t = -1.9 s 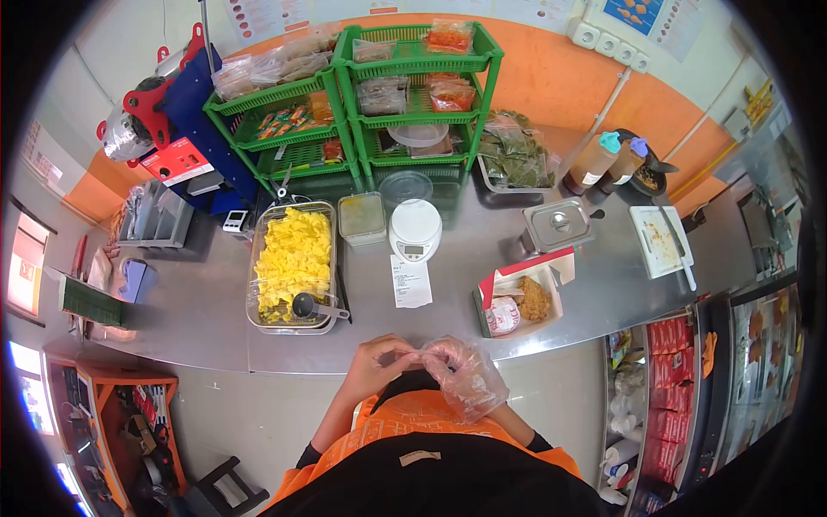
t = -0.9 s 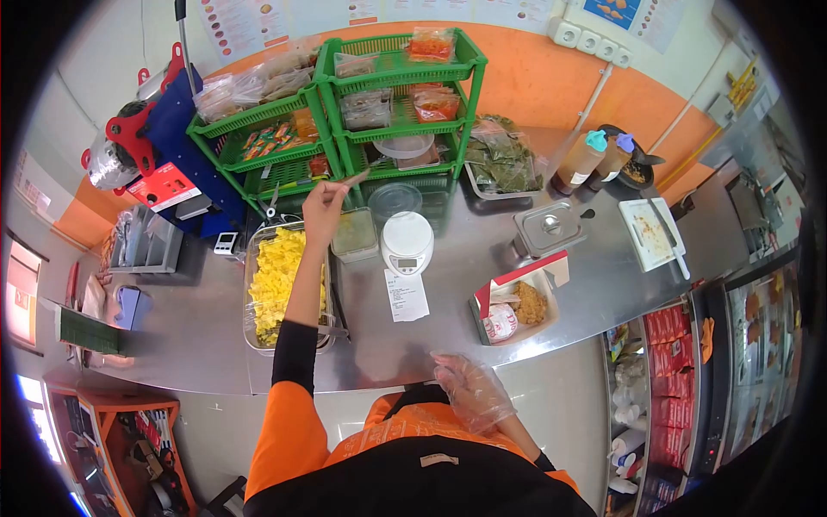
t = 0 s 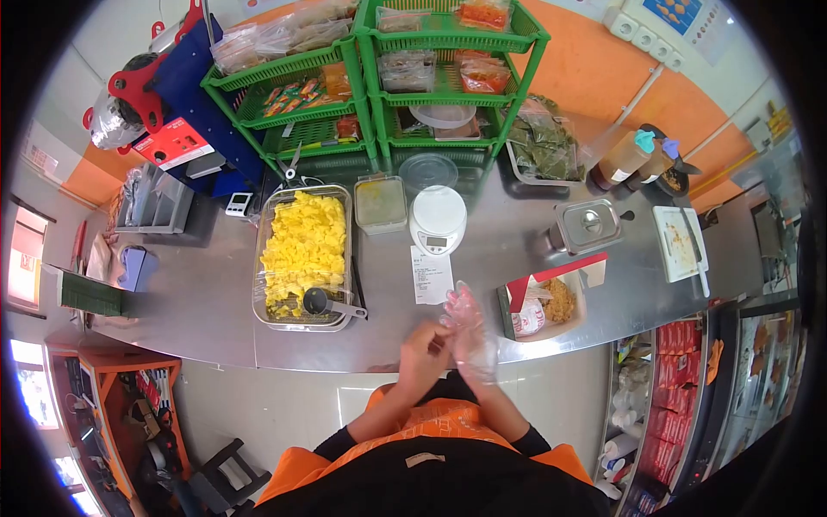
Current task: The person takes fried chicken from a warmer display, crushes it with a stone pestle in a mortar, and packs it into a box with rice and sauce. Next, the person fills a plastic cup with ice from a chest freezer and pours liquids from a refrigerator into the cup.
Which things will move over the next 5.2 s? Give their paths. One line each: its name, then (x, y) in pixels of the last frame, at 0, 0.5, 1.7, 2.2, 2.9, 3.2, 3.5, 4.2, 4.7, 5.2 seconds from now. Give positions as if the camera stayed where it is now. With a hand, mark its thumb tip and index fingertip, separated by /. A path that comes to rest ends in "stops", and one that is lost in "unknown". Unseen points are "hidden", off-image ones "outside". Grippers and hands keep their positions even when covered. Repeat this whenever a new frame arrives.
black pen: hidden hidden (461, 273) (463, 275) (457, 276) (462, 275) (465, 276) (470, 272) (462, 255) (462, 255)
clear plastic glove: (470, 336) (362, 256) (390, 162) stops
left hand: (448, 340)/(446, 329) (333, 244)/(331, 239) (430, 313)/(426, 293) stops
right hand: (459, 311)/(466, 287) (406, 365)/(400, 347) (434, 266)/(438, 274) (438, 264)/(441, 273) (433, 266)/(437, 270) (439, 265)/(440, 268) (441, 266)/(443, 269) (448, 261)/(449, 267) (456, 272)/(469, 292) (598, 275)/(604, 256)

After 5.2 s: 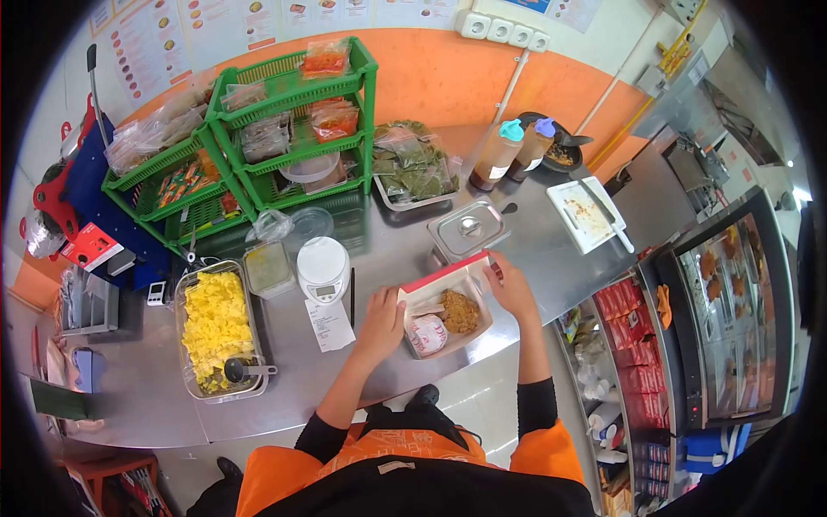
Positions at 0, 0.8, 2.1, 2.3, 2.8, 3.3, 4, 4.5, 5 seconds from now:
red takeaway chicken box: (446, 310) (446, 315) (451, 315) (450, 318) (446, 319) (425, 306) hidden hidden hidden
left hand: (405, 306)/(401, 285) (413, 328)/(412, 306) (420, 332)/(414, 308) (417, 331)/(416, 311) (436, 353)/(431, 324) (412, 344)/(400, 319) (602, 441)/(588, 450) (643, 475)/(638, 474) (607, 458)/(608, 452)
right hand: (485, 276)/(487, 256) (486, 296)/(476, 284) (492, 312)/(480, 284) (498, 326)/(483, 284) (486, 343)/(482, 306) (465, 322)/(467, 296) (637, 471)/(640, 458) (567, 483)/(551, 483) (614, 467)/(608, 471)

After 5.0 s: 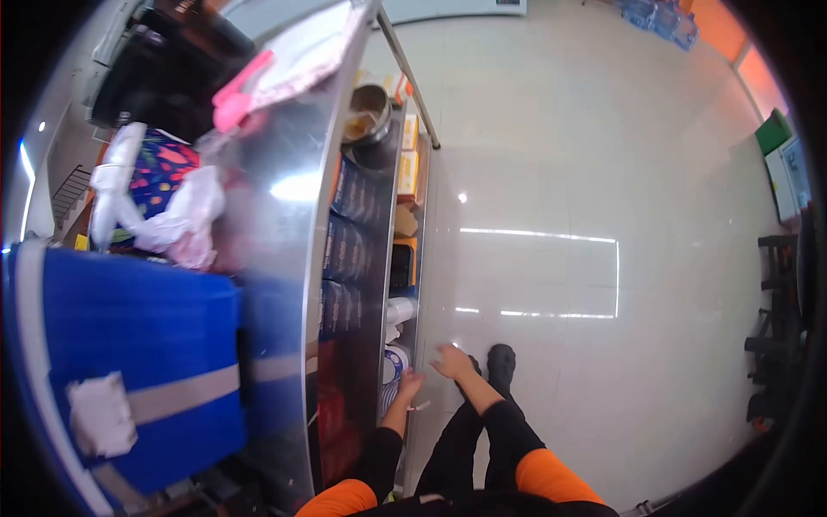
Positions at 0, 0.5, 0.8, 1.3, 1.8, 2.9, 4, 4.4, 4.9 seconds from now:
clear disposable plastic cup: hidden (391, 308) (391, 311) (421, 346) (586, 298) outside outside outside outside
left hand: (426, 374)/(413, 368) (404, 328)/(400, 331) (405, 335)/(402, 337) (412, 342)/(408, 342) (579, 264)/(580, 282) outside outside outside outside
right hand: (427, 362)/(437, 348) (378, 326)/(376, 316) (379, 330)/(379, 316) (424, 347)/(435, 324) (583, 313)/(569, 306) (535, 6)/(539, 9) outside outside outside

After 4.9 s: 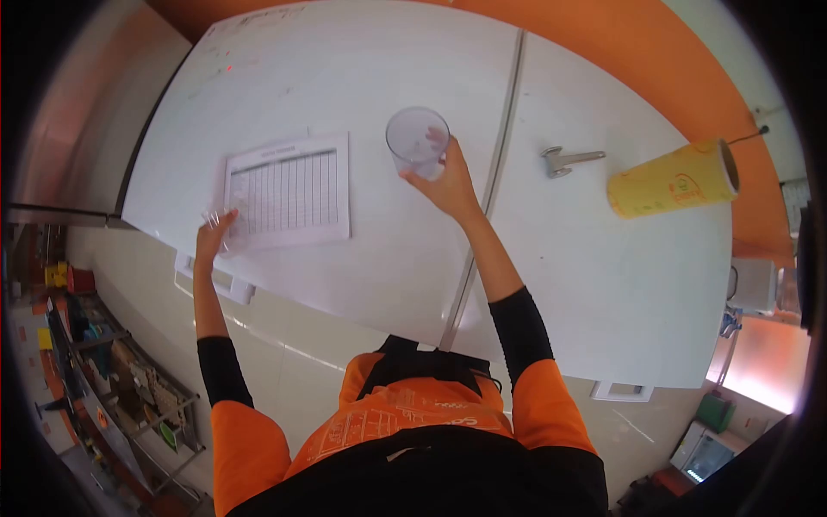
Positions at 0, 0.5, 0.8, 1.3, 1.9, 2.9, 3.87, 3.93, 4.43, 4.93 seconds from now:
clear disposable plastic cup: (222, 227) (199, 294) (251, 345) (260, 349) (264, 321) (255, 348) (424, 454) (431, 448) (535, 365) (562, 294)
frosted plastic tumbler: (417, 143) (382, 140) stops
metal meat mallet: (567, 160) (568, 160) (523, 154) (423, 140) stops
yellow cling film roll: (672, 180) (672, 180) (672, 180) (672, 180) (666, 170) (462, 41) (450, 57) stops
white chest freezer lid: (601, 220) (601, 220) (601, 220) (601, 220) (601, 220) (601, 220) (621, 239) (630, 237) (730, 86) (714, 156)
left hand: (233, 214)/(229, 220) (212, 276)/(192, 277) (255, 332)/(240, 334) (272, 337)/(252, 338) (279, 313)/(250, 312) (265, 339)/(240, 339) (444, 436)/(410, 448) (451, 431)/(416, 444) (561, 363)/(524, 354) (579, 312)/(558, 277)
right hand: (402, 174)/(435, 131) (550, 159)/(592, 150) (507, 172)/(524, 151) (606, 114)/(652, 95) (695, 124)/(709, 122) outside (639, 419)/(641, 406) (662, 428)/(664, 413) unknown

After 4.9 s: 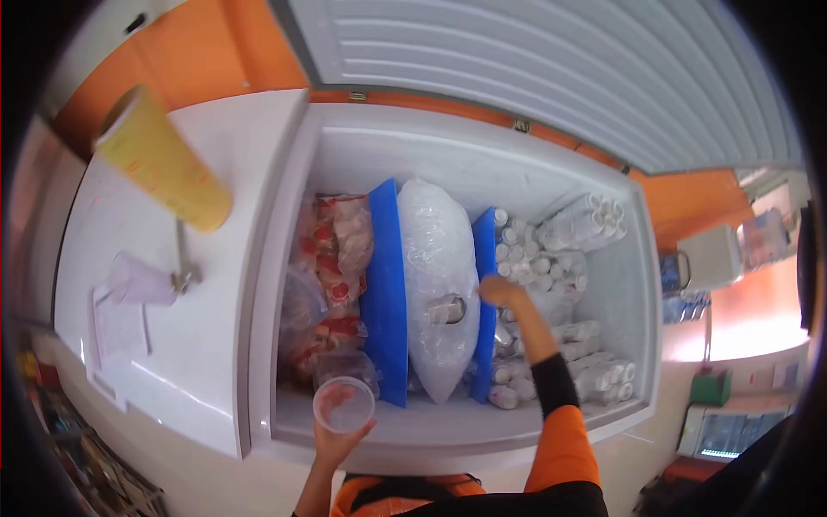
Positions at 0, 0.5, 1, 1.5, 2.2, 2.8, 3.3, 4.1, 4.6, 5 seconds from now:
clear disposable plastic cup: (344, 405) (369, 365) (375, 360) (375, 359) (373, 355) (377, 355) (390, 361) stops
metal ice scoop: (446, 310) (449, 310) (458, 312) (442, 325) (445, 325) (451, 313) (436, 326) (453, 314) (433, 331) (426, 320)
left hand: (375, 423)/(337, 386) (395, 380)/(361, 348) (398, 376)/(370, 344) (399, 373)/(368, 342) (398, 369)/(367, 340) (401, 369)/(371, 340) (410, 376)/(383, 346) stops
right hand: (480, 289)/(481, 284) (462, 305)/(464, 298) (468, 308)/(464, 299) (450, 320)/(450, 320) (457, 310)/(455, 309) (463, 315)/(463, 304) (450, 332)/(455, 325) (462, 314)/(463, 303) (447, 333)/(447, 326) (443, 320)/(441, 314)

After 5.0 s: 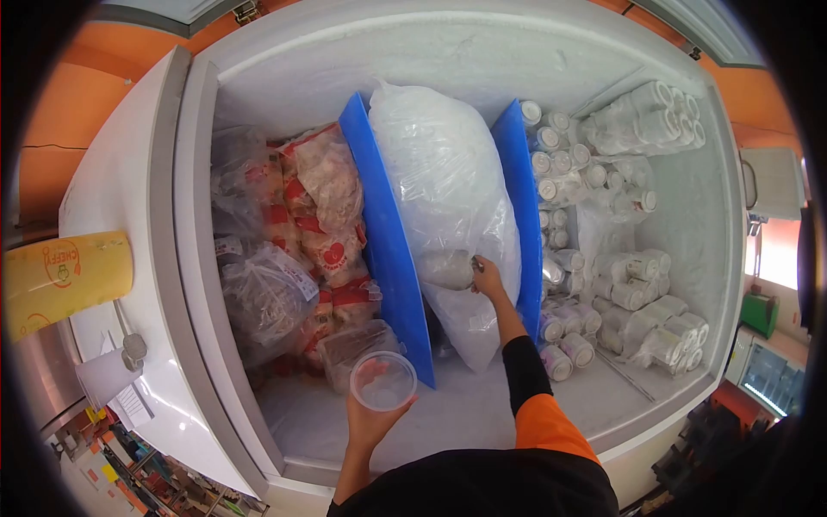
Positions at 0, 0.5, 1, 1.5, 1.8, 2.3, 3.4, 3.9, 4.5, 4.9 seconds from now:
clear disposable plastic cup: (384, 381) (422, 330) (461, 298) (385, 338) (361, 374) (377, 373) (395, 365) (443, 333) (462, 374) (395, 423)
metal ice scoop: (450, 269) (497, 270) (497, 293) (483, 272) (467, 281) (458, 279) (475, 274) (504, 290) (577, 308) (510, 286)
left hand: (415, 400)/(373, 362) (438, 353)/(411, 309) (475, 314)/(454, 273) (420, 354)/(378, 315) (395, 379)/(334, 350) (412, 386)/(367, 353) (423, 380)/(384, 342) (460, 351)/(432, 312) (504, 389)/(451, 352) (449, 427)/(376, 402)
right hand: (472, 268)/(468, 259) (519, 271)/(513, 263) (529, 283)/(527, 269) (497, 263)/(498, 256) (483, 268)/(483, 264) (476, 280)/(480, 274) (494, 261)/(484, 248) (539, 271)/(523, 255) (627, 299)/(613, 270) (534, 282)/(532, 276)

